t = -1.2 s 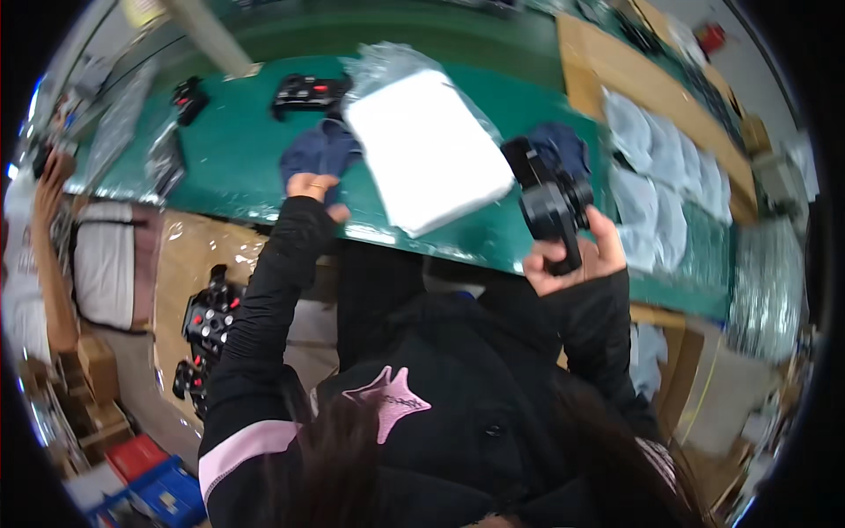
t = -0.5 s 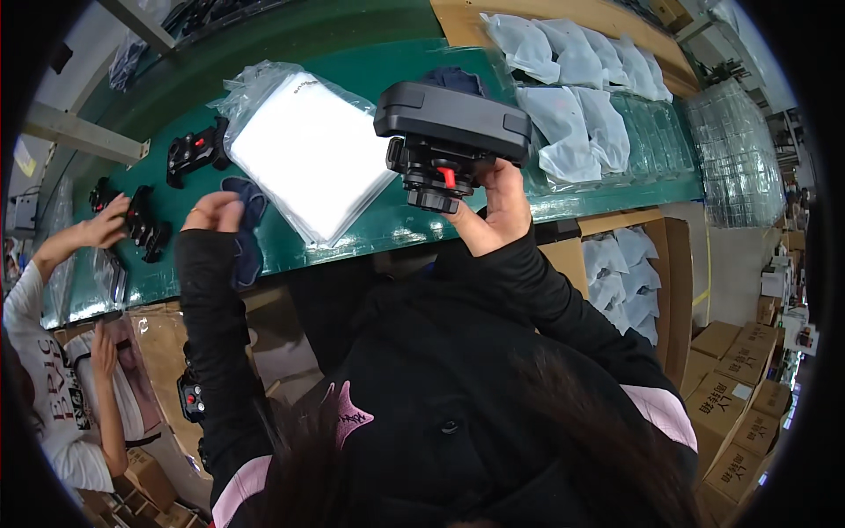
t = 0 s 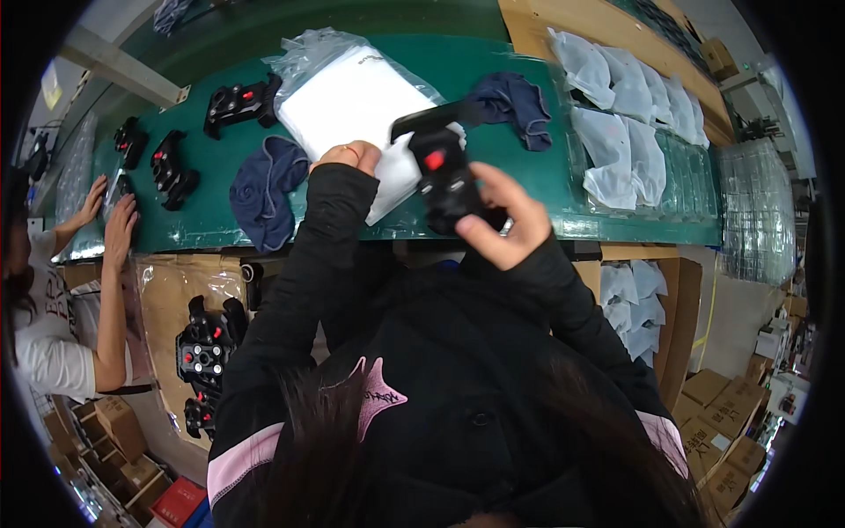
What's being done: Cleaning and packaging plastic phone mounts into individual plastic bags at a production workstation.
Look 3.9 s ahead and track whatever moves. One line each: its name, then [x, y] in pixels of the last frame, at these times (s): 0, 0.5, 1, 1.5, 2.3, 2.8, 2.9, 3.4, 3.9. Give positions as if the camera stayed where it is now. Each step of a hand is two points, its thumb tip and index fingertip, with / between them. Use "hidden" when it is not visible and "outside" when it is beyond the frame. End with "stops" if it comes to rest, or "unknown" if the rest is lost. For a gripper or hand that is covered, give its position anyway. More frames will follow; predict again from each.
black phone mount with red button: [445, 169] [419, 211] [437, 243] [461, 169] hidden hidden hidden hidden hidden
frosted plastic bag: hidden [358, 140] [377, 188] [486, 135] [608, 145] [631, 109] [684, 114] [669, 154] [682, 173]
black phone mount with red button: [242, 103] [242, 103] [242, 103] [242, 103] [242, 103] [242, 103] [242, 103] [253, 103] [193, 66]
left hand: [372, 153]/[370, 154] [388, 161]/[384, 166] [416, 190]/[408, 195] [480, 265]/[446, 198] [506, 199]/[532, 130] [468, 263]/[523, 249] [396, 260]/[441, 222] [251, 103]/[270, 51] [219, 73]/[209, 48]
right hand: [473, 220]/[475, 170] [442, 208]/[497, 118] [435, 252]/[439, 135] [467, 193]/[502, 200] [589, 163]/[606, 175] [619, 152]/[652, 109] [669, 144]/[695, 122] [677, 173]/[695, 161] [546, 252]/[541, 232]

